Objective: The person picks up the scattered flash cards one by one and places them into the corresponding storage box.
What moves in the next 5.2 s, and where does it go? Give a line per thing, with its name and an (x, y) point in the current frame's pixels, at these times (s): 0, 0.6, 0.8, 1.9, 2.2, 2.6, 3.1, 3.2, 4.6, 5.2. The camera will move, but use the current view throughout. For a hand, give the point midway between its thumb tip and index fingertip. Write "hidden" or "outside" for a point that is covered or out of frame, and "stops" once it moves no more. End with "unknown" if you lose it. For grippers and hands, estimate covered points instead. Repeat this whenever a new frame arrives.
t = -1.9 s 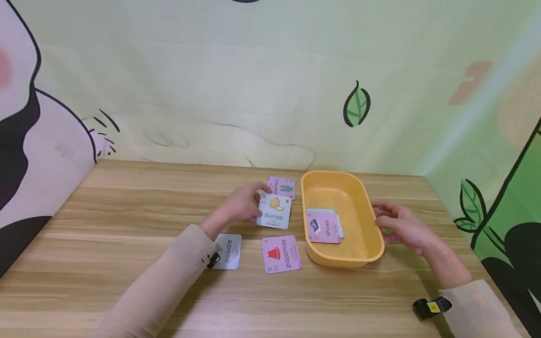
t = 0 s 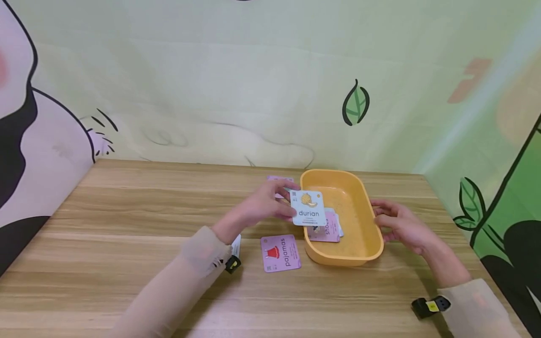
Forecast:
light blue durian flash card: (308, 207) (314, 209) (312, 207) (321, 210) stops
left hand: (293, 199) (303, 199) (303, 197) (293, 187) (286, 183) (277, 181) (273, 185) (273, 184) (264, 179) (259, 177)

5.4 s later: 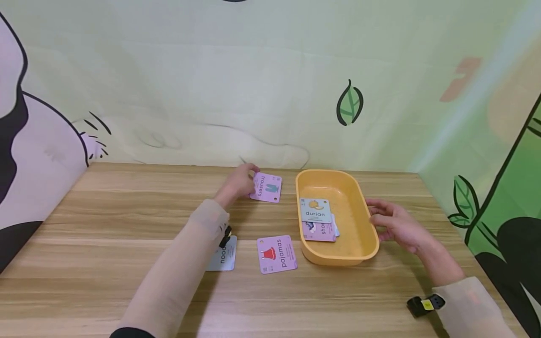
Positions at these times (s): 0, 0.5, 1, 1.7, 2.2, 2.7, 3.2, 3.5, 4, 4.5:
pink trousers flash card: (266, 188) (265, 187) (271, 179) (287, 184) (302, 190) (303, 196) (308, 200) (315, 205) stops
left hand: (254, 180) (254, 180) (259, 174) (272, 178) (288, 181) (294, 185) (296, 185) (296, 185) (288, 189) (280, 211)

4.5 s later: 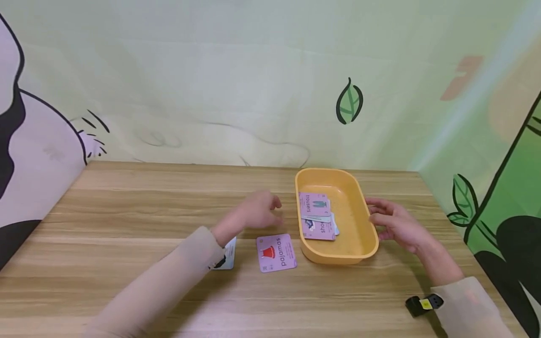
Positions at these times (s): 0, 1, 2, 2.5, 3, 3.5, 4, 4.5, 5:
pink pajamas flash card: (276, 253) (277, 253) (273, 251) (274, 250) (278, 236) (304, 222) (316, 222) (318, 228) (320, 228)
left hand: (279, 209) (268, 243) (266, 235) (265, 232) (265, 220) (288, 211) (300, 207) (301, 206) (291, 202)

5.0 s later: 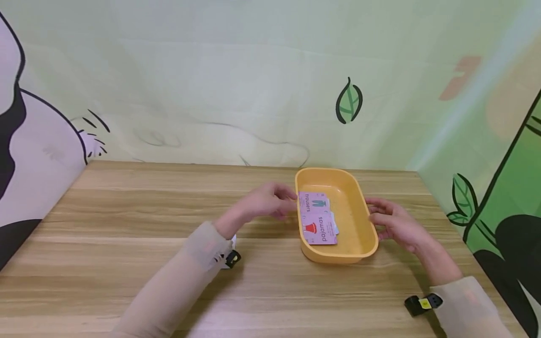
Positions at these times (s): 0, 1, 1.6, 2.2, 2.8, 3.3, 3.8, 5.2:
light blue noodle flash card: (231, 246) (231, 246) (213, 251) (212, 251) (214, 247) (214, 247) (213, 243) (234, 229)
left hand: (291, 202) (238, 216) (216, 236) (212, 242) (216, 240) (215, 243) (214, 238) (229, 216)

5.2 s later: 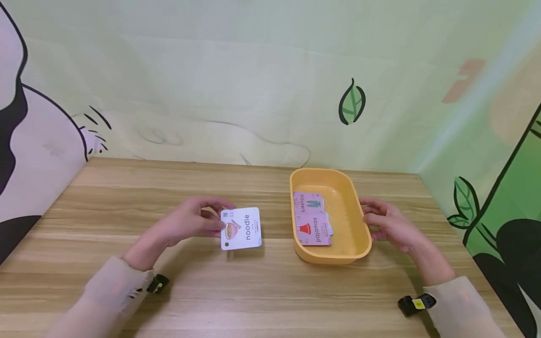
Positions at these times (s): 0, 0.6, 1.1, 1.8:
light blue noodle flash card: (241, 228) (277, 215) (294, 207) (302, 207)
left hand: (230, 216) (264, 205) (281, 197) (291, 195)

